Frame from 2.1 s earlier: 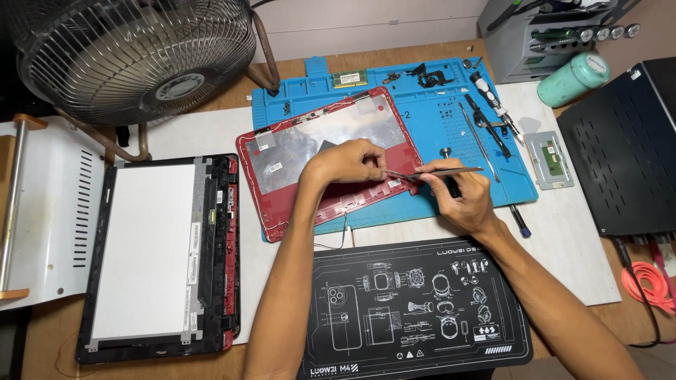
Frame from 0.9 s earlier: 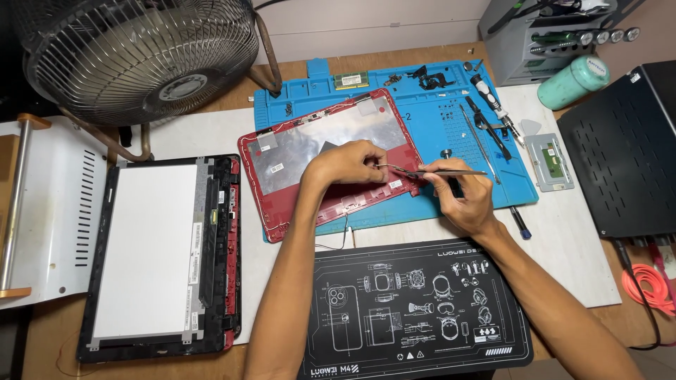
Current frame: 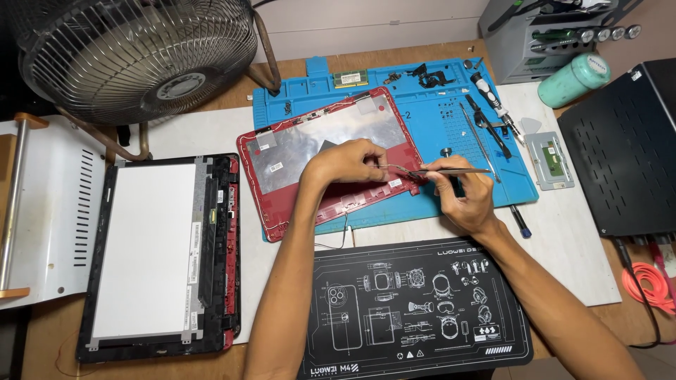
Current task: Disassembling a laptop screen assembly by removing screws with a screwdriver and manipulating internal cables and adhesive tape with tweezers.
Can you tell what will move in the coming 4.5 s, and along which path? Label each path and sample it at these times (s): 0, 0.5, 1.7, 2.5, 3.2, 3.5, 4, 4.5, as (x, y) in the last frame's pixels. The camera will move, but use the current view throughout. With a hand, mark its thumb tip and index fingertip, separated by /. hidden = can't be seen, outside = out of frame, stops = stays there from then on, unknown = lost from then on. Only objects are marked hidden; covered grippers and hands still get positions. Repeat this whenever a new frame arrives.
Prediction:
left hand: (381, 184)/(381, 180) (382, 184)/(380, 180) (385, 193)/(383, 185) (384, 192)/(382, 184) (383, 192)/(382, 184) (381, 191)/(382, 184) (384, 183)/(382, 180) (392, 170)/(385, 169)
right hand: (429, 170)/(429, 170) (430, 167)/(430, 167) (421, 176)/(419, 174) (419, 172)/(415, 177) (432, 169)/(430, 172) (434, 168)/(432, 171) (432, 167)/(431, 167) (437, 166)/(437, 165)

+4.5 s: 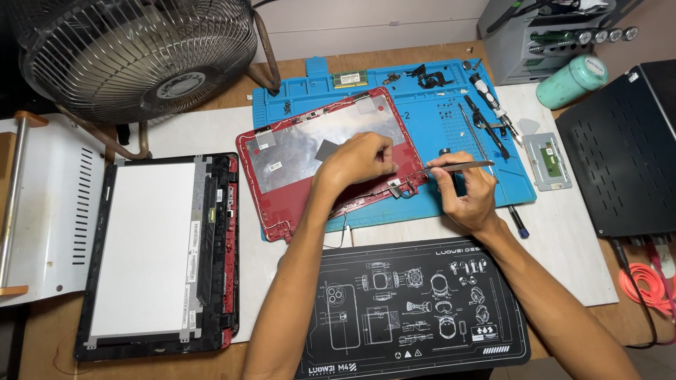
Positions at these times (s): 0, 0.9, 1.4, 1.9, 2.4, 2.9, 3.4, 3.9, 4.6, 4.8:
left hand: (391, 170)/(385, 169) (343, 115)/(329, 101) (337, 115)/(331, 101) (346, 116)/(340, 104) (350, 117)/(345, 105) (344, 120)/(336, 109) (360, 123)/(354, 115) (408, 165)/(402, 166) (414, 210)/(406, 191) (413, 211)/(405, 193)

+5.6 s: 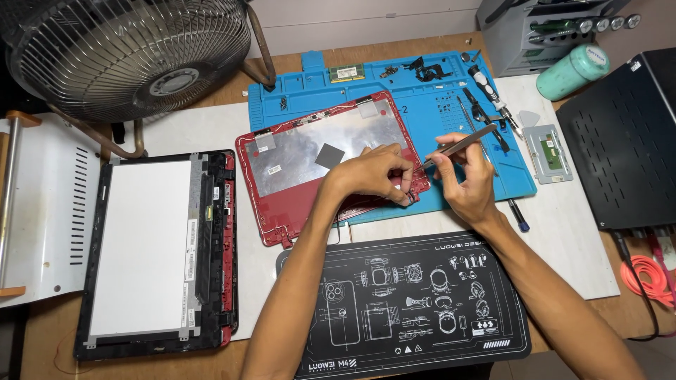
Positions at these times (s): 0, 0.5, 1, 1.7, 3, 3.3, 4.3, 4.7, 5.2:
metal tweezers: (458, 146) (451, 147) (445, 154) (466, 146) (452, 154) stops
left hand: (406, 208)/(402, 191) (403, 207)/(399, 193) (402, 206)/(396, 195) (405, 205)/(399, 192) (399, 209)/(397, 190) (398, 206)/(396, 191) (397, 199)/(403, 182) (397, 197)/(404, 182) (409, 192)/(406, 182)
right hand: (438, 153)/(439, 142) (435, 155)/(433, 142) (428, 165)/(425, 152) (443, 153)/(444, 151) (435, 160)/(434, 153) (435, 159)/(434, 153) stops

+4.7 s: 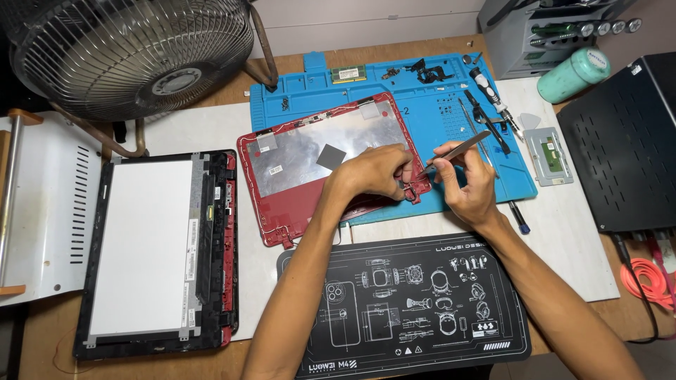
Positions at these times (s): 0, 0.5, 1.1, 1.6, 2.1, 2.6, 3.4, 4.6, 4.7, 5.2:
metal tweezers: (455, 152) (456, 152) (453, 151) (448, 156) (448, 156) (461, 156) (464, 160) (466, 141) stops
left hand: (397, 199)/(405, 183) (410, 193)/(407, 183) (413, 190)/(405, 187) (412, 185)/(401, 182) (414, 181)/(401, 181) (419, 184)/(406, 183) (416, 180)/(407, 181) (414, 184)/(404, 184) stops
right hand: (440, 158)/(439, 153) (441, 158)/(439, 152) (438, 158)/(436, 153) (434, 163)/(432, 157) (434, 162)/(432, 162) (444, 159)/(442, 158) (446, 160)/(444, 160) (446, 144)/(452, 140) stops

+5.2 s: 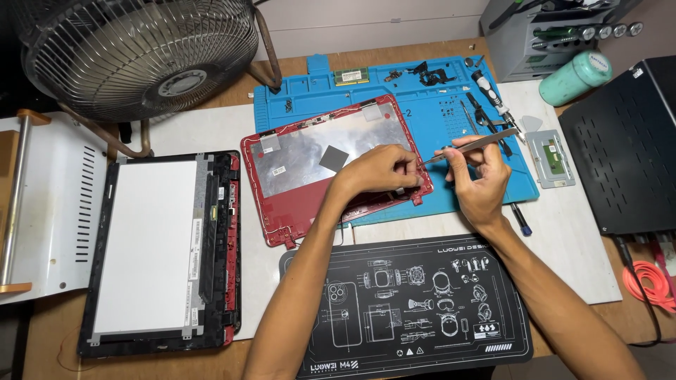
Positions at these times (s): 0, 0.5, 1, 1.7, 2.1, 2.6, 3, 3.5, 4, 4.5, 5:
metal tweezers: (471, 146) (469, 143) (470, 145) (468, 142) (465, 145) (464, 147) (462, 150) (470, 148) (469, 149) (480, 150) (482, 116)
left hand: (416, 189)/(410, 188) (415, 186)/(410, 185) (414, 189)/(407, 189) (377, 133)/(361, 106) (382, 138)/(367, 114) (401, 154)/(399, 131) stops
right hand: (447, 147)/(454, 145) (448, 145)/(455, 141) (448, 144)/(454, 144) (447, 143)/(451, 142) (447, 147)/(451, 146) (445, 150)/(448, 149) (442, 150)/(446, 150) (445, 151)/(450, 150) (447, 151)/(450, 150) (461, 147)/(466, 146) (481, 110)/(477, 110)

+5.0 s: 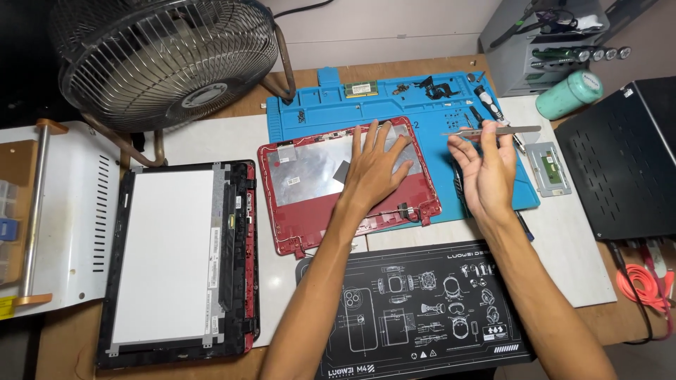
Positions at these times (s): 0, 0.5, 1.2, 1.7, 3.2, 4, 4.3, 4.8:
metal tweezers: (492, 131) (479, 147) (464, 144) (451, 147) (458, 147) stops
left hand: (411, 163)/(409, 142) (411, 163)/(410, 142) (412, 164)/(410, 142) (411, 164)/(410, 142) (411, 164)/(410, 141) (411, 165)/(400, 132) stops
right hand: (492, 126)/(487, 126) (458, 146)/(462, 138) (447, 147)/(452, 138) (437, 150)/(442, 144) (441, 149)/(446, 144) stops

